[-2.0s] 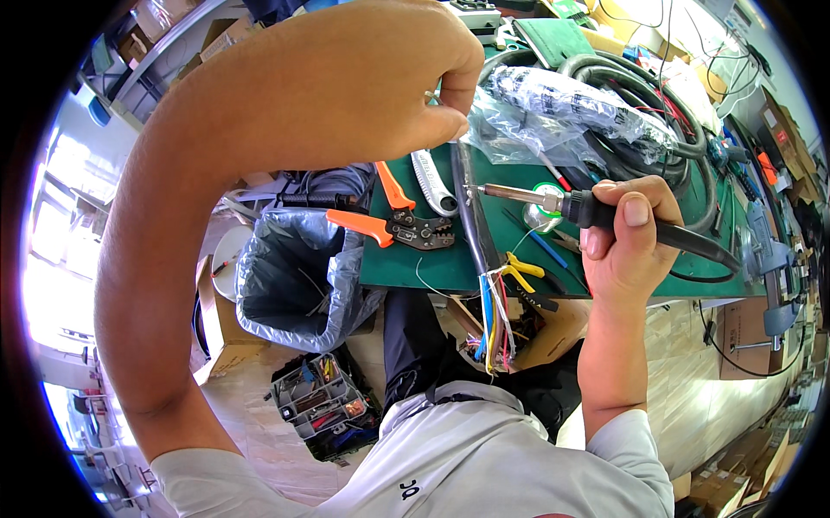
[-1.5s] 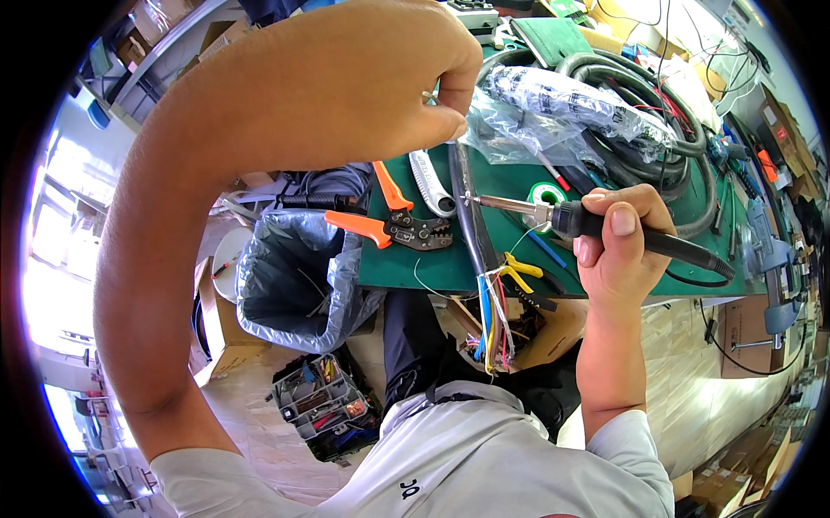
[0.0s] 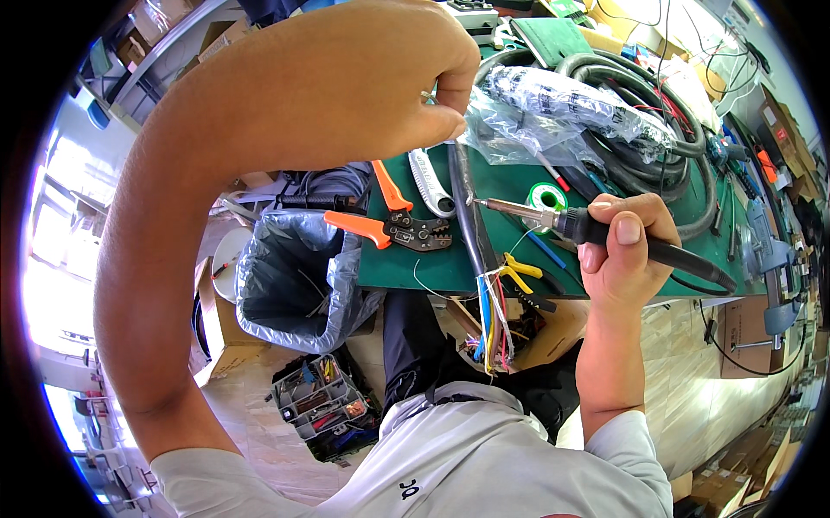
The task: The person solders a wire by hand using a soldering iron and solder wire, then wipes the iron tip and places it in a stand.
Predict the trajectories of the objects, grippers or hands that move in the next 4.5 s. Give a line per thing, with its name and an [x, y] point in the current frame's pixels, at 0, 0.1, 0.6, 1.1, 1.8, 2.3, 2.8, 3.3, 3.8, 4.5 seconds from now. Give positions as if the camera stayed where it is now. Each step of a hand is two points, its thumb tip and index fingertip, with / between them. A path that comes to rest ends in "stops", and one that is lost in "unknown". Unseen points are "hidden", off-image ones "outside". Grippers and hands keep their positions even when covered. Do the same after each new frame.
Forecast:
black-handled soldering iron: [580, 227] [580, 225] [575, 235] [583, 222] [585, 216] [581, 218] [616, 227] [571, 211] [577, 194] [575, 178]
left hand: [445, 130]/[421, 116] [445, 127]/[423, 114] [444, 131]/[426, 121] [446, 132]/[427, 125] [445, 135]/[430, 125] [454, 137]/[435, 126] [435, 101]/[432, 100] [434, 102]/[424, 100] [438, 111]/[433, 104] [429, 108]/[426, 105]
right hand: [631, 220]/[601, 214] [632, 219]/[602, 216] [628, 229]/[596, 223] [641, 221]/[605, 214] [641, 213]/[606, 206] [634, 209]/[601, 209] [672, 222]/[632, 220] [620, 195]/[587, 202] [636, 179]/[598, 186] [623, 150]/[593, 168]

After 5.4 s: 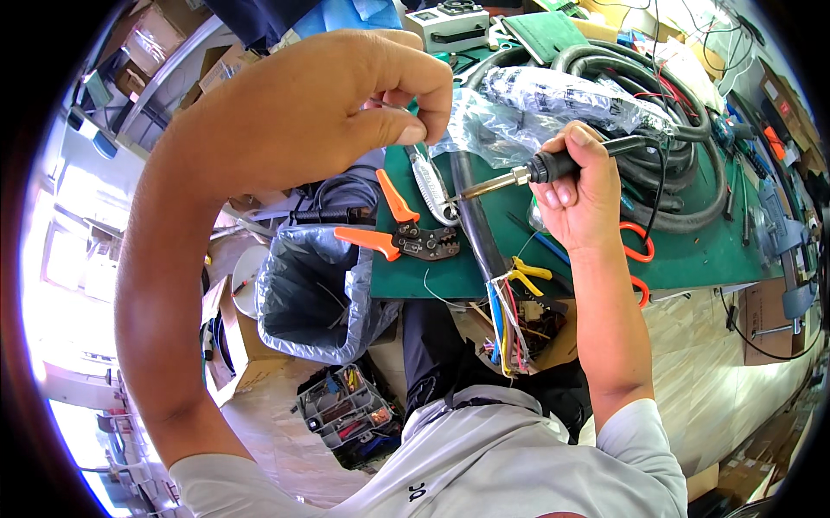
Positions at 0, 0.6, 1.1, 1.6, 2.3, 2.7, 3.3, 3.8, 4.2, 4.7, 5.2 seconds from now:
black-handled soldering iron: [545, 167] [536, 158] [537, 154] [537, 151] [609, 192] [656, 219] [635, 230] [627, 234] [594, 250] [532, 242] [526, 235]
twisted silver wire: [451, 208] [453, 205] [456, 200] [456, 199] [441, 211] [446, 230] [453, 249] [485, 236] [469, 261] [448, 264] [448, 260]
left hand: [399, 130]/[408, 138] [411, 136]/[409, 131] [411, 133]/[410, 123] [410, 129]/[407, 122] [380, 119]/[380, 107] [408, 140]/[397, 134] [449, 248]/[459, 253] [483, 255]/[489, 246] [485, 307]/[487, 297] [456, 303]/[463, 296] [451, 287]/[457, 288]
right hand: [577, 122]/[556, 149] [564, 117]/[542, 138] [560, 116]/[542, 136] [561, 114]/[543, 136] [650, 171]/[619, 182] [703, 212]/[669, 210] [683, 217]/[649, 222] [674, 222]/[640, 226] [643, 236]/[609, 238] [554, 221]/[543, 227] [549, 213]/[539, 220]

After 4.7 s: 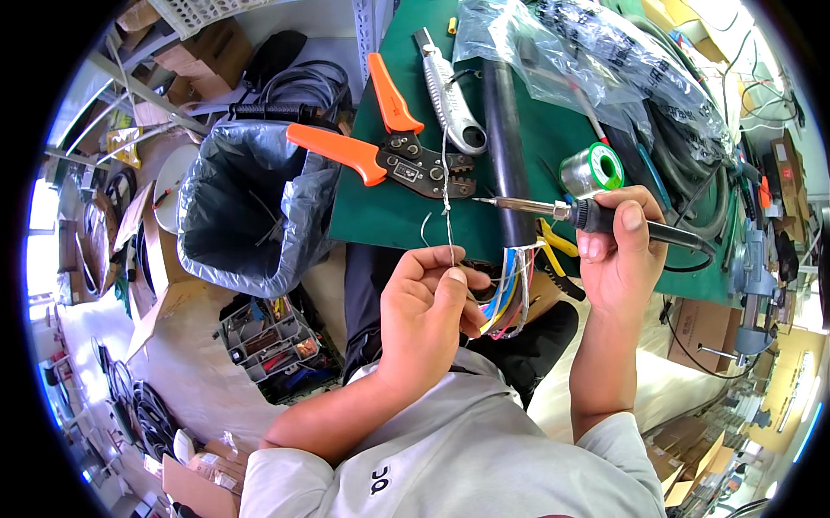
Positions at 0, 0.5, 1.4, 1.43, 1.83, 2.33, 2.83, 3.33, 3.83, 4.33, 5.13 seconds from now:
black-handled soldering iron: [587, 216] [585, 205] [580, 224] [579, 225] [592, 229] [611, 241] [668, 255] [638, 264] [632, 231] [626, 221] [622, 217]
twisted silver wire: [447, 205] [452, 201] [458, 210] [462, 210] [472, 211] [462, 202] [561, 187] [536, 221] [545, 224] stops
left hand: [453, 263]/[458, 252] [453, 241]/[456, 241] [456, 249]/[449, 248] [458, 247]/[449, 247] [465, 260]/[453, 243] [452, 273]/[447, 271] [541, 275]/[553, 253] [512, 301]/[537, 285] [525, 307]/[547, 290] [524, 308]/[541, 291] [525, 311]/[541, 294]
right hand: [633, 206]/[603, 201] [631, 194]/[604, 192] [629, 218]/[603, 211] [628, 220]/[603, 213] [638, 223]/[613, 219] [663, 242]/[631, 232] [714, 280]/[681, 252] [679, 257]/[652, 258] [664, 203]/[644, 218] [656, 194]/[640, 206] [651, 190]/[637, 201]

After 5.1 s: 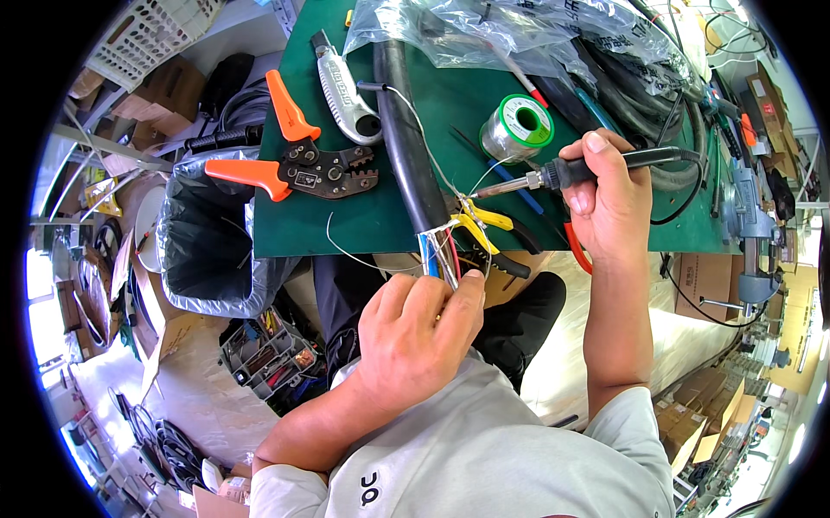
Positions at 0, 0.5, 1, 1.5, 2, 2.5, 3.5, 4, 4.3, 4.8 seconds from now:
black-handled soldering iron: [560, 174] [561, 172] [565, 176] [564, 175] [568, 184] [574, 193] [547, 235] [526, 250] [489, 245] [458, 249]
twisted silver wire: [463, 198] [463, 197] [463, 199] [463, 198] [463, 200] [463, 201] [413, 217] [383, 217] [360, 231] [351, 224]
left hand: [464, 297]/[473, 278] [464, 295]/[472, 279] [465, 296]/[471, 277] [464, 296]/[472, 277] [464, 292]/[471, 275] [464, 293]/[466, 275] [384, 300]/[405, 297] [385, 302]/[405, 297] [352, 297]/[384, 290] [352, 280]/[370, 274]
right hand: [590, 136]/[576, 152] [590, 135]/[576, 152] [597, 136]/[584, 152] [593, 139]/[582, 154] [597, 146]/[586, 160] [604, 153]/[587, 172] [603, 217]/[565, 226] [583, 243]/[548, 241] [545, 238]/[518, 232] [504, 253]/[485, 234]

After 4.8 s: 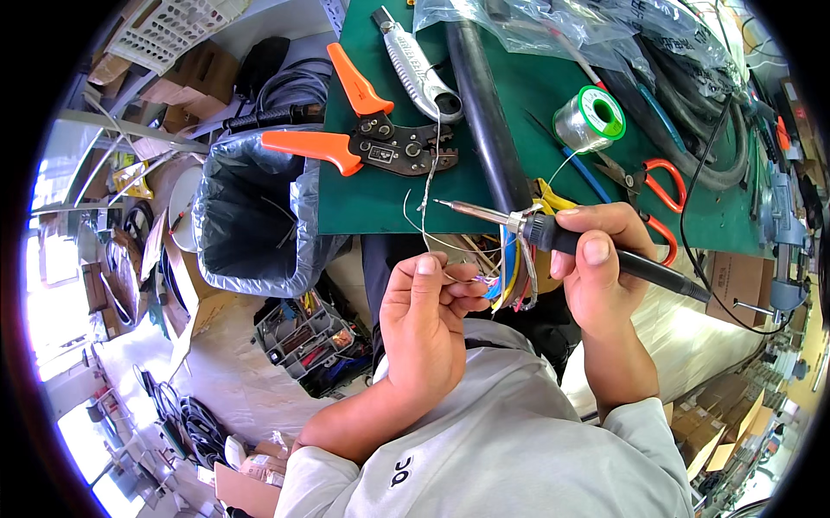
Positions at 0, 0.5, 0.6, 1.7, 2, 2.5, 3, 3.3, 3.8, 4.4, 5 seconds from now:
black-handled soldering iron: [545, 233] [533, 227] [531, 225] [532, 228] [532, 220] [503, 193] [501, 192] [502, 193] [497, 195] [500, 196] [501, 186]
twisted silver wire: [424, 203] [433, 197] [432, 197] [437, 200] [420, 189] [414, 172] stops
left hand: [424, 261]/[441, 255] [427, 259]/[450, 262] [427, 258]/[450, 260] [430, 255]/[451, 258] [422, 244]/[442, 248] [419, 221]/[444, 226] stops
right hand: [591, 239]/[569, 220] [567, 234]/[554, 211] [564, 234]/[552, 211] [559, 233]/[550, 215] [569, 230]/[556, 204] [525, 207]/[520, 181] [521, 209]/[516, 182] [519, 212]/[516, 184] [517, 211]/[512, 186] [521, 211]/[514, 186] [527, 187]/[518, 169]

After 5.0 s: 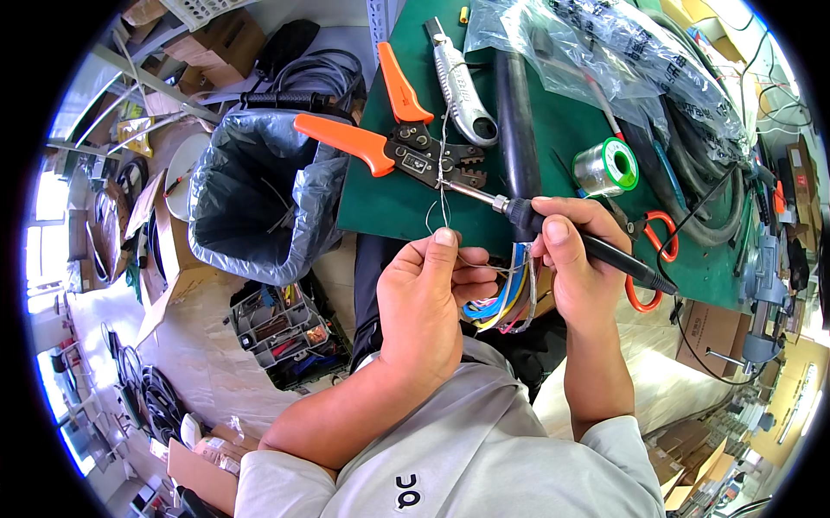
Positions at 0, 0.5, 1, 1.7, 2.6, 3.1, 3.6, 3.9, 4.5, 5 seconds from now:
black-handled soldering iron: [524, 215] [525, 203] [528, 202] [533, 203] [552, 195] [654, 217] [638, 226] [675, 227] [750, 264] hidden
twisted silver wire: [441, 184] [442, 184] [442, 182] [440, 184] [440, 183] [449, 185] [474, 174] [469, 193] [457, 214] [457, 214]
left hand: [442, 230]/[459, 241] [442, 231]/[459, 242] [445, 232]/[457, 244] [448, 233]/[456, 245] [450, 233]/[457, 244] [463, 241]/[469, 235] [492, 226]/[498, 222] [459, 241]/[457, 262] [318, 210]/[338, 231] [301, 150]/[281, 137]
right hand: [548, 221]/[541, 202] [554, 208]/[543, 187] [558, 199]/[542, 187] [568, 200]/[547, 187] [591, 211]/[573, 184] [689, 276]/[670, 208] [572, 307]/[621, 253] [662, 300]/[668, 244] [782, 352]/[773, 253] unknown

